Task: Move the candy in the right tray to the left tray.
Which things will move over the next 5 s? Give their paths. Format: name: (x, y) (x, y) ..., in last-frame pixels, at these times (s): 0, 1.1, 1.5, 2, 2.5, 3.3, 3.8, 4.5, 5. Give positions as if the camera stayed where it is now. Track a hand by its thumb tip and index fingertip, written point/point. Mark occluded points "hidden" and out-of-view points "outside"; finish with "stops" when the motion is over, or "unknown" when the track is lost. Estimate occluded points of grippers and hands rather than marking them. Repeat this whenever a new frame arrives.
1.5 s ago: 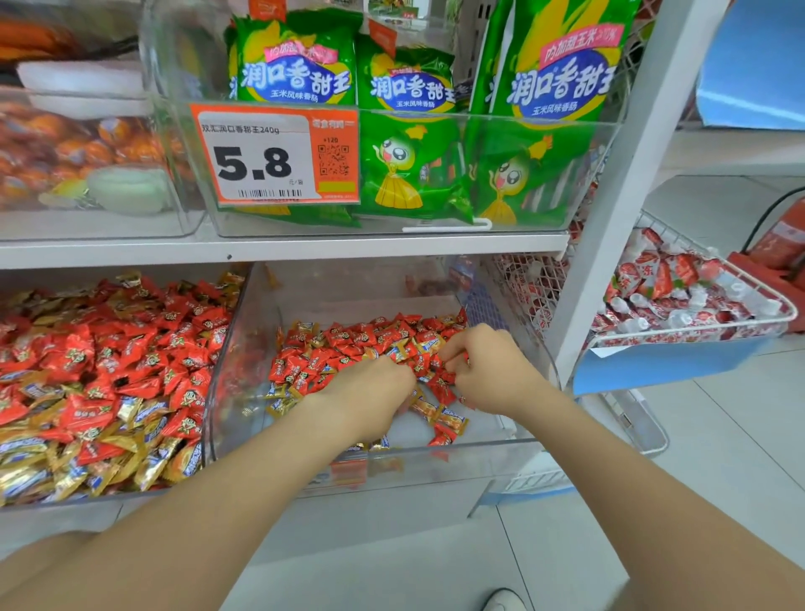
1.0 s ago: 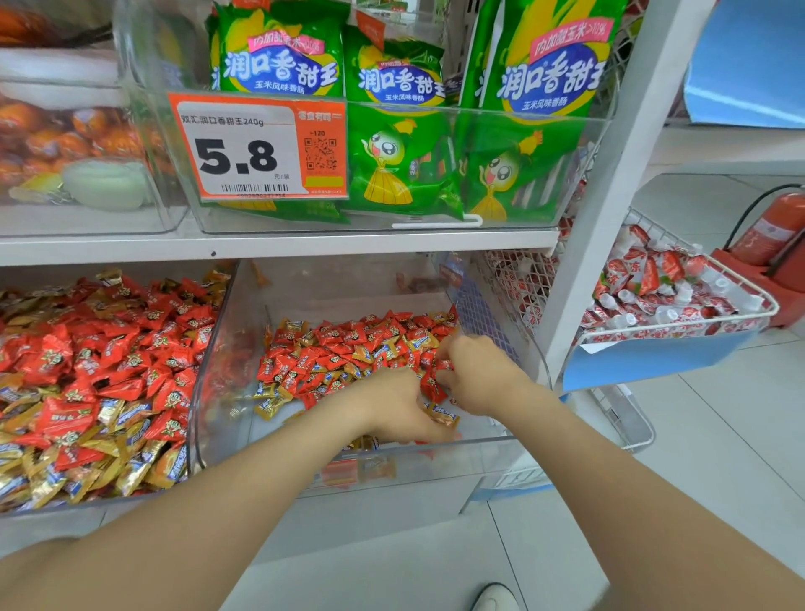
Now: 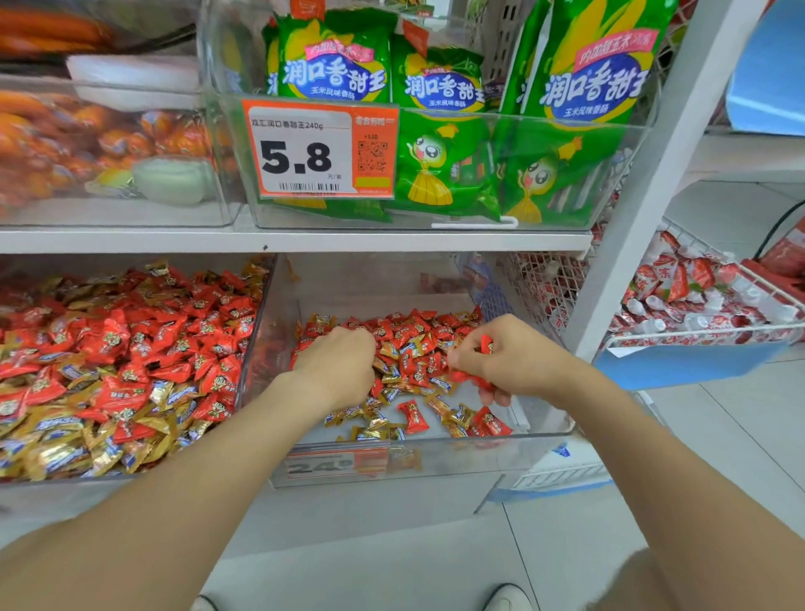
handful of red candies: (475, 368) (466, 381) (483, 395) (471, 365) (315, 348) hidden hidden hidden hidden
handful of red candies: hidden hidden hidden hidden hidden hidden hidden (421, 335) (440, 339)
left hand: (354, 361)/(354, 372) (435, 394)/(406, 387) (426, 422)/(426, 388) (431, 397)/(420, 381) (220, 298)/(188, 303) (137, 307)/(136, 304) (339, 375)/(330, 344) (372, 370)/(376, 354) (364, 356)/(390, 348)
right hand: (452, 357)/(464, 375) (472, 389)/(444, 399) (467, 429)/(494, 411) (468, 381)/(485, 385) (294, 329)/(299, 343) (230, 312)/(237, 282) (439, 351)/(431, 325) (413, 345)/(396, 323) (435, 346)/(422, 358)

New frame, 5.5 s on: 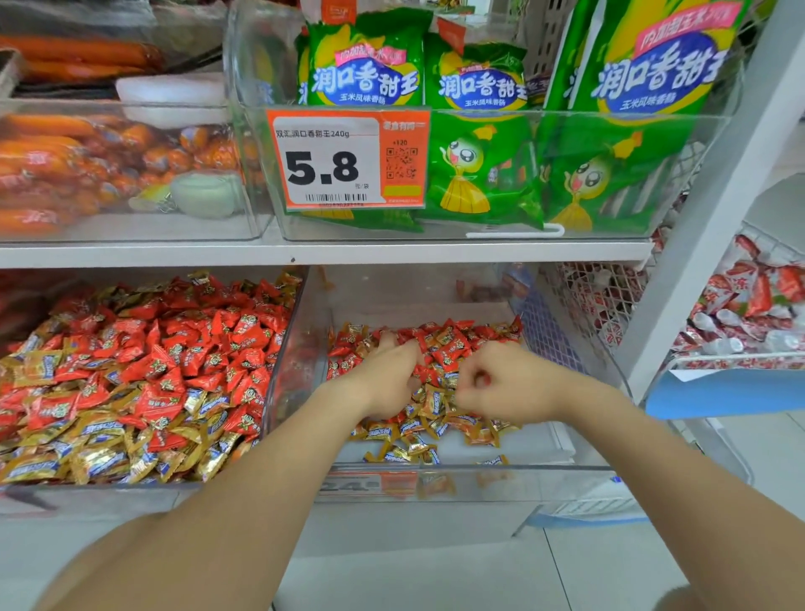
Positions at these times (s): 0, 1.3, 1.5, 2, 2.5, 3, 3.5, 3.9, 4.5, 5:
handful of red candies: (482, 378) (476, 380) (475, 380) (488, 362) (240, 310) (232, 313) hidden hidden hidden hidden
handful of red candies: hidden hidden hidden hidden hidden hidden hidden hidden (478, 347) (443, 349)
left hand: (413, 381)/(418, 366) (368, 390)/(380, 403) (396, 420)/(390, 403) (418, 375)/(402, 382) (215, 308)/(191, 317) (158, 313)/(159, 308) (354, 399)/(373, 389) (358, 399)/(372, 364) (391, 385)/(396, 383) (410, 395)/(409, 379)
right hand: (462, 396)/(481, 411) (476, 392)/(470, 363) (472, 393)/(474, 383) (473, 355)/(481, 364) (242, 335)/(244, 316) (213, 316)/(210, 270) (483, 389)/(460, 392) (454, 408)/(448, 395) (493, 344)/(469, 347) (427, 358)/(443, 345)

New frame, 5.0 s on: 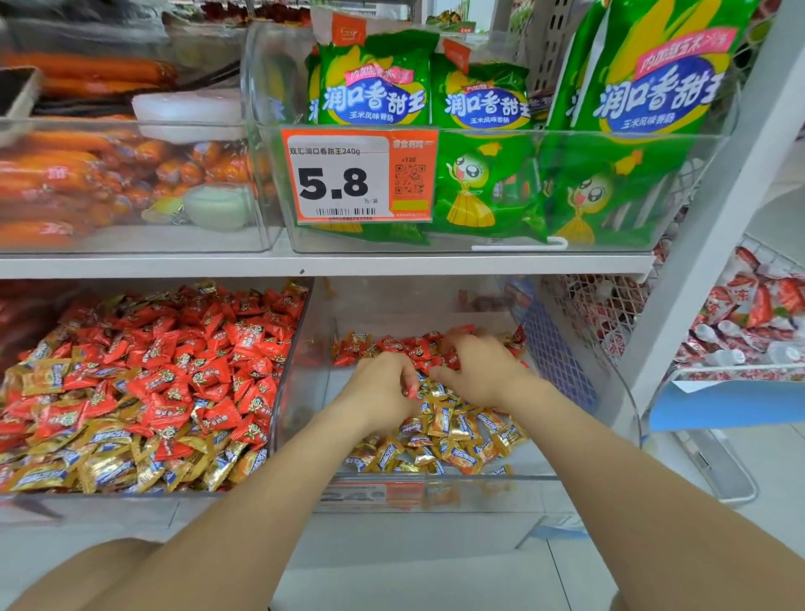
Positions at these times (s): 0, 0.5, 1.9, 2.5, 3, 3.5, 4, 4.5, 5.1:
handful of red candies: (410, 387) (410, 337) (402, 330) hidden hidden hidden hidden hidden hidden
handful of red candies: (447, 359) (472, 366) (456, 356) (220, 307) hidden hidden hidden hidden hidden
handful of red candies: hidden hidden hidden hidden hidden hidden (439, 382) (509, 352) (478, 369)
left hand: (414, 405)/(414, 389) (399, 343)/(404, 331) (421, 324)/(420, 333) (225, 318)/(225, 298) (266, 358)/(277, 304) (344, 416)/(368, 401) (380, 397)/(380, 398) (399, 399)/(398, 373) (392, 382)/(417, 354)
right hand: (431, 368)/(446, 354) (468, 333)/(475, 354) (454, 325)/(462, 358) (233, 332)/(228, 301) (361, 356)/(323, 330) (478, 386)/(459, 393) (445, 393)/(430, 385) (517, 353)/(525, 376) (466, 391)/(493, 379)

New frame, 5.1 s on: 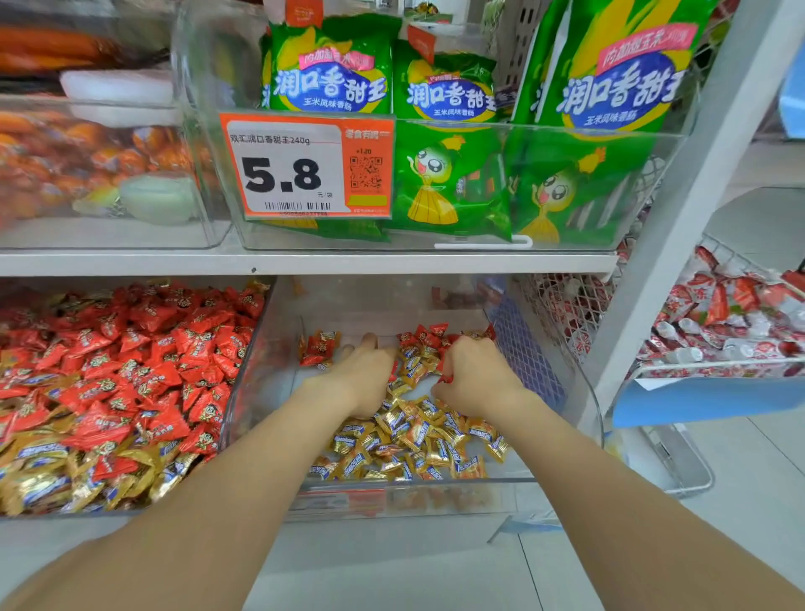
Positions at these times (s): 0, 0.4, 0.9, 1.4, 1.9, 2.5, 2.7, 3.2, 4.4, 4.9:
handful of red candies: hidden hidden hidden (404, 346) (401, 344) (387, 346) (382, 333) (135, 328) hidden hidden
handful of red candies: (448, 368) (459, 344) (468, 348) (440, 347) (458, 344) (453, 364) (429, 360) (150, 330) hidden hidden
handful of red candies: hidden hidden hidden hidden hidden hidden hidden hidden (314, 345) (377, 365)
handful of red candies: hidden hidden hidden hidden hidden hidden hidden hidden (479, 358) (453, 351)
left hand: (361, 382)/(387, 353) (399, 349)/(386, 352) (396, 353)/(439, 315) (389, 363)/(397, 344) (367, 364)/(408, 315) (371, 349)/(381, 340) (380, 339)/(384, 336) (147, 331)/(133, 289) (349, 387)/(336, 341) (357, 382)/(382, 360)
right hand: (435, 390)/(462, 378) (457, 350)/(472, 371) (469, 333)/(478, 352) (436, 361)/(435, 339) (443, 341)/(447, 350) (439, 334)/(439, 356) (415, 330)/(414, 362) (167, 340)/(167, 319) (490, 402)/(484, 375) (484, 371)/(455, 344)

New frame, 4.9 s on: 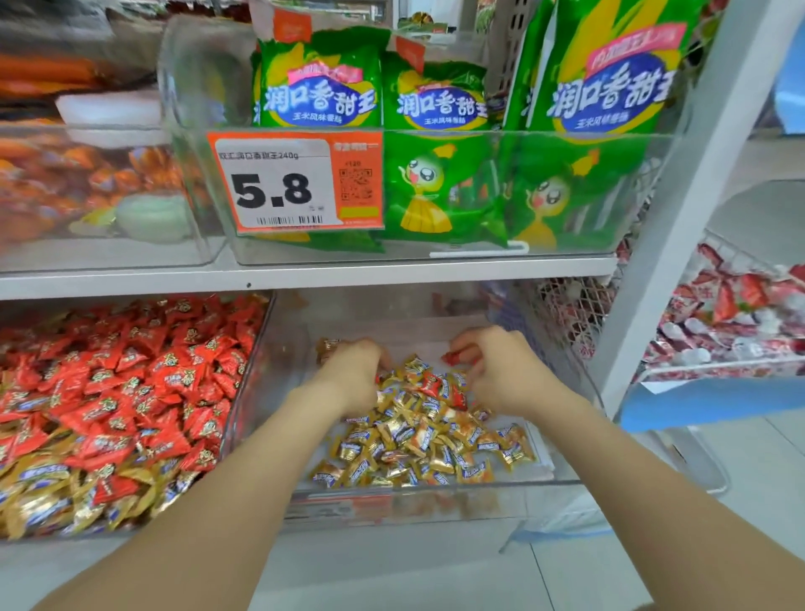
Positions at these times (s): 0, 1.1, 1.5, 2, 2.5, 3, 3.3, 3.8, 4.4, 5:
handful of red candies: (380, 374) hidden hidden hidden (444, 361) (422, 338) (332, 347) hidden hidden hidden
handful of red candies: (455, 358) (484, 368) (462, 380) (490, 349) (477, 356) (414, 351) (366, 348) (169, 335) hidden hidden
left hand: (359, 392)/(384, 369) (415, 360)/(402, 367) (425, 388)/(438, 376) (434, 362)/(457, 340) (445, 373)/(438, 363) (426, 345)/(410, 352) (329, 353)/(319, 348) (167, 347)/(163, 310) (227, 396)/(275, 342) (377, 489)/(404, 375)
right hand: (487, 377)/(457, 351) (494, 385)/(501, 385) (484, 391)/(476, 400) (480, 349)/(493, 381) (493, 366)/(495, 376) (465, 376)/(468, 366) (377, 333)/(369, 366) (190, 335)/(176, 328) (348, 353)/(346, 337) (473, 364)/(482, 334)

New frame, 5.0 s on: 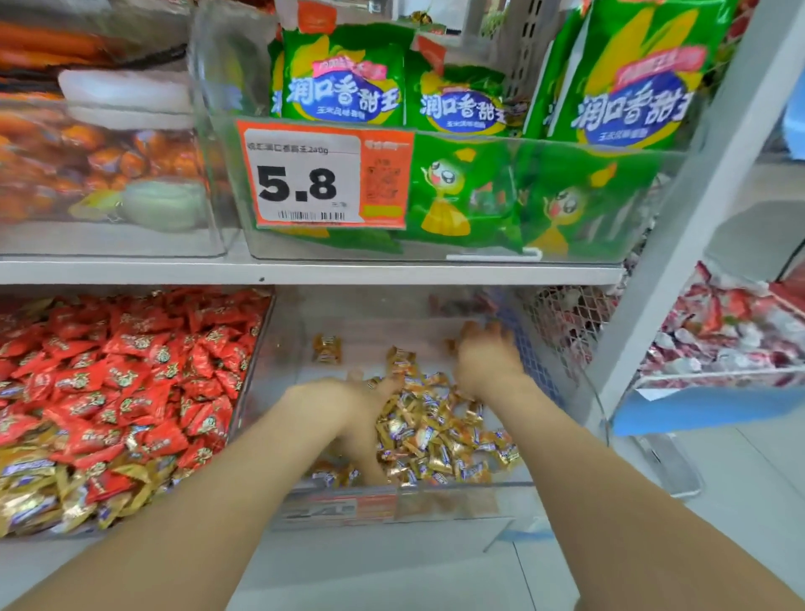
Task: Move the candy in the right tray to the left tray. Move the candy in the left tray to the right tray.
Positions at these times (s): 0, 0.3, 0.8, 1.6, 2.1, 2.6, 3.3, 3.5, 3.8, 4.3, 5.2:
clear tray with few candies: (418, 403) (418, 403) (418, 403) (418, 403) (418, 403) (418, 403) (418, 403) (418, 403) (423, 397) (414, 383) (408, 397)
clear tray heaped with red and gold candies: (123, 409) (123, 409) (123, 409) (123, 409) (123, 409) (123, 409) (123, 409) (123, 409) (123, 409) (123, 409) (106, 405)
single red wrapped candy: hidden hidden (379, 443) (341, 347) hidden hidden hidden hidden hidden hidden hidden
left hand: (376, 489)/(402, 375) (368, 494)/(405, 390) (364, 481)/(370, 398) (346, 340)/(331, 336) (172, 343)/(177, 295) (345, 419)/(344, 427) (376, 462)/(383, 406) (408, 448)/(366, 448) (347, 457)/(363, 443) (359, 437)/(363, 404) (174, 499)/(162, 490)
right hand: (469, 366)/(478, 336) (467, 375)/(465, 352) (462, 377)/(458, 369) (368, 346)/(361, 333) (201, 323)/(186, 311) (368, 424)/(414, 449) (437, 440)/(447, 429) (470, 522)/(464, 497) (479, 458)/(477, 456) (380, 422)/(355, 420) (378, 444)/(346, 430)

